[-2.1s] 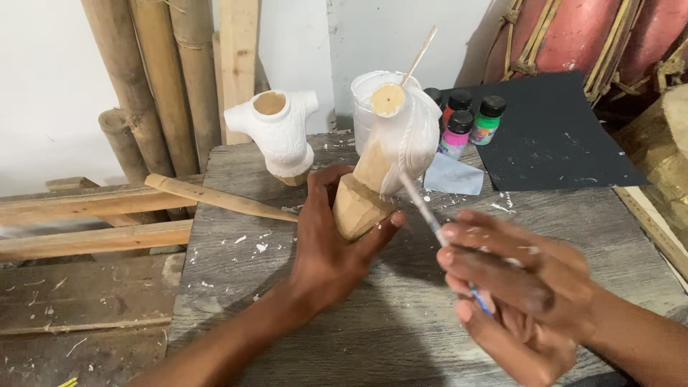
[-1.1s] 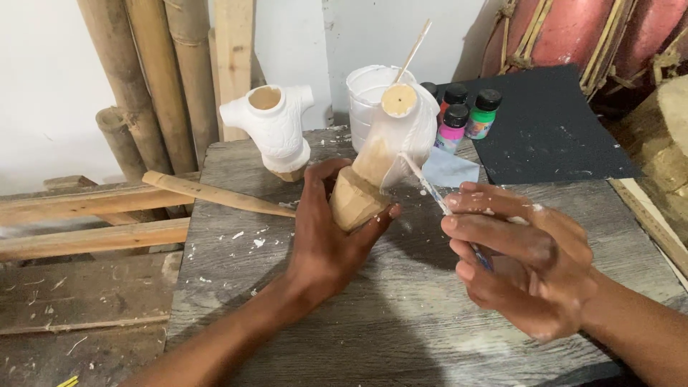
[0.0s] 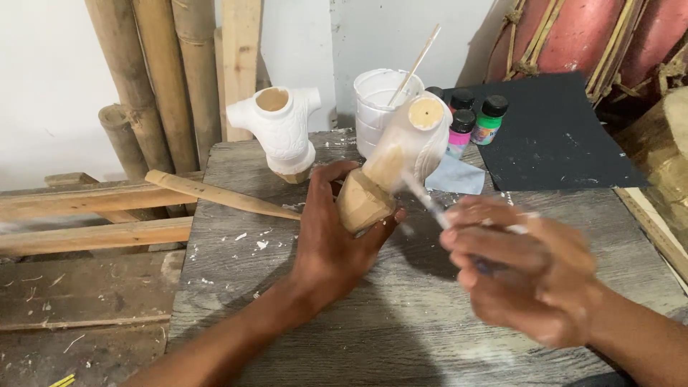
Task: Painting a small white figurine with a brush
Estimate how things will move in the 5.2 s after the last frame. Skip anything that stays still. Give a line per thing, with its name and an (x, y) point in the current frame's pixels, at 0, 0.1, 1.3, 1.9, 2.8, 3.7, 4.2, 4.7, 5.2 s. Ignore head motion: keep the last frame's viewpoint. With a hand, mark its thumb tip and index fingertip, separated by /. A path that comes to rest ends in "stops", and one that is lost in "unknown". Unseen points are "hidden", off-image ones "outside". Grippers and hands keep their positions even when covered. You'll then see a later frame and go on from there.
partly painted wooden torso figurine: (397, 161) (398, 163) (392, 160) (393, 159) (382, 148) (398, 158) (398, 157) (390, 156) (386, 151)
thin blue paintbrush with white paint stains: (447, 226) (442, 246) (441, 241) (468, 257) (470, 256) (474, 265) (465, 271) (447, 276) (446, 275)
left hand: (399, 217)/(353, 169) (395, 221)/(352, 168) (398, 215)/(351, 170) (403, 219)/(354, 173) (375, 204)/(356, 188) (396, 218)/(367, 187) (399, 217)/(364, 186) (388, 216)/(362, 188) (372, 208)/(362, 195)
right hand: (460, 261)/(458, 273) (454, 258)/(455, 272) (442, 277)/(450, 278) (459, 266)/(477, 287) (462, 263)/(469, 274) (466, 270)/(480, 285) (462, 291)/(486, 297) (440, 305)/(449, 310) (434, 310)/(447, 313)

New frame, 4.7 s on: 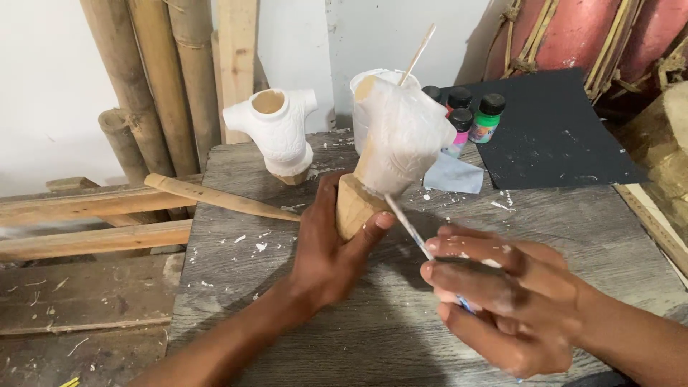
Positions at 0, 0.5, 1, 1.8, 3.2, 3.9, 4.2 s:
partly painted wooden torso figurine: (387, 155) (382, 150) (384, 151) (390, 152) (356, 143) (350, 140) (348, 139)
thin blue paintbrush with white paint stains: (445, 275) (444, 274) (451, 273) (459, 259) (531, 143) (423, 85) (424, 81)
left hand: (386, 215)/(360, 187) (369, 208)/(360, 195) (361, 202)/(359, 202) (378, 207)/(364, 188) (368, 201)/(331, 170) (365, 198)/(311, 154) (362, 196)/(308, 155)
right hand: (439, 305)/(448, 310) (432, 310)/(445, 313) (435, 299)/(439, 287) (451, 276)/(446, 281) (585, 172)/(569, 202) (417, 96)/(419, 122) (411, 87)/(404, 104)

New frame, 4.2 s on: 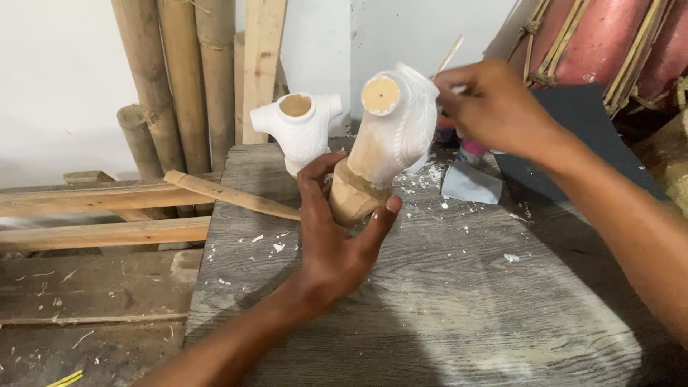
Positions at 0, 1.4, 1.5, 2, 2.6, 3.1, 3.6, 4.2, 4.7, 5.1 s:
partly painted wooden torso figurine: (381, 143) (395, 153) (395, 151) (406, 160) stops
thin blue paintbrush with white paint stains: (451, 90) (532, 112) (529, 129) (494, 197) (484, 232) (468, 241) (481, 230) (461, 253) (486, 224) (486, 227)
left hand: (392, 200)/(339, 157) (407, 204)/(351, 165) (408, 205)/(353, 163) (415, 211)/(363, 166) (412, 212)/(365, 170) (414, 211)/(364, 170) (413, 212)/(364, 173) (402, 213)/(358, 174) (411, 211)/(359, 172) (407, 209)/(359, 173)
right hand: (439, 95)/(430, 111) (570, 106)/(569, 101) (569, 122)/(566, 109) (532, 215)/(523, 217) (498, 268)/(500, 256) (489, 286)/(485, 270) (492, 274)/(503, 283) (484, 296)/(484, 291) (497, 273)/(488, 261) (499, 284)/(486, 242)

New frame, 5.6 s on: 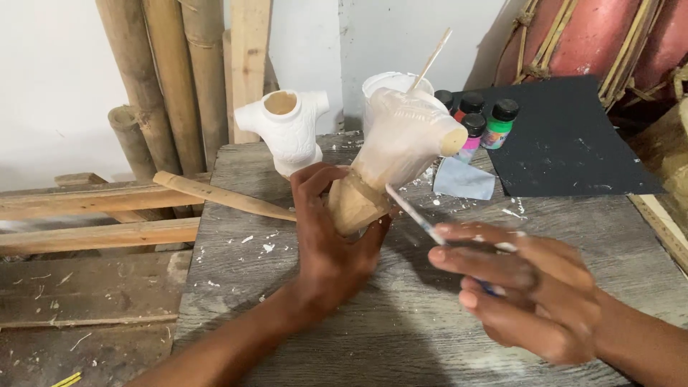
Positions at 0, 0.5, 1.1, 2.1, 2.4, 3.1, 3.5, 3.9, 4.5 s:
thin blue paintbrush with white paint stains: (445, 244) (445, 243) (442, 242) (441, 252) (440, 253) (429, 259) (434, 262) (448, 258) (454, 245)
right hand: (478, 295)/(469, 288) (474, 299)/(470, 287) (456, 284)/(461, 283) (455, 302)/(459, 303) (448, 295)/(462, 302) (445, 309)/(451, 312) (448, 309)/(457, 312) (465, 312)/(462, 287) (464, 297)/(464, 276)

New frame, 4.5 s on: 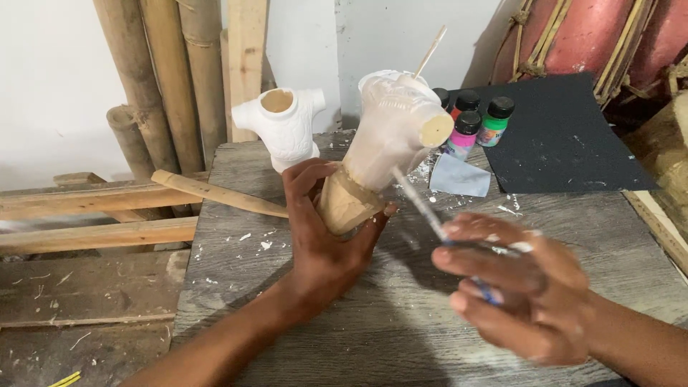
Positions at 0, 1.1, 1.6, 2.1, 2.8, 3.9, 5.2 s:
partly painted wooden torso figurine: (380, 155) (385, 158) (384, 157) (391, 161) (387, 161) (384, 161) (395, 166)
thin blue paintbrush with white paint stains: (447, 241) (436, 259) (447, 260) (440, 262) (453, 255) (456, 264) (445, 266)
left hand: (387, 208)/(330, 168) (384, 215)/(335, 173) (387, 215)/(331, 172) (389, 219)/(342, 177) (395, 218)/(335, 175) (392, 221)/(330, 171) (396, 231)/(346, 174)
right hand: (457, 291)/(456, 270) (460, 321)/(466, 318) (473, 317)/(476, 313) (460, 313)/(459, 313) (475, 323)/(473, 302) (478, 320)/(474, 311) (468, 317)/(477, 324)

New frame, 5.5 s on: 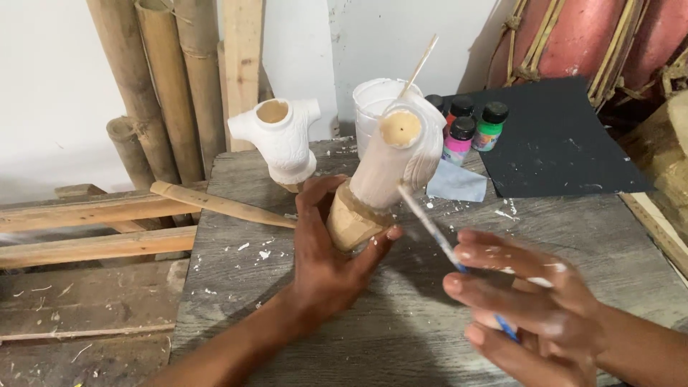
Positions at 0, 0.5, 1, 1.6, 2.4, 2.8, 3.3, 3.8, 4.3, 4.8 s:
partly painted wooden torso figurine: (387, 174) (386, 171) (385, 170) (381, 169) (384, 167) (388, 167) (387, 165) stops
thin blue paintbrush with white paint stains: (459, 264) (453, 254) (453, 252) (449, 248) (430, 258) (442, 250) (434, 254) (433, 254) (450, 239) (448, 242)
left hand: (391, 233)/(338, 183) (391, 229)/(338, 182) (392, 225)/(337, 180) (391, 223)/(337, 180) (382, 221)/(337, 181) (383, 219)/(339, 181) (377, 213)/(343, 183) (369, 211)/(340, 182) stops
right hand: (474, 327)/(468, 302) (478, 320)/(473, 295) (471, 305)/(478, 292) (475, 304)/(473, 290) (450, 318)/(456, 314) (454, 304)/(457, 300) (458, 300)/(466, 309) (457, 302)/(461, 309) (462, 286)/(456, 286) (465, 298)/(454, 268)

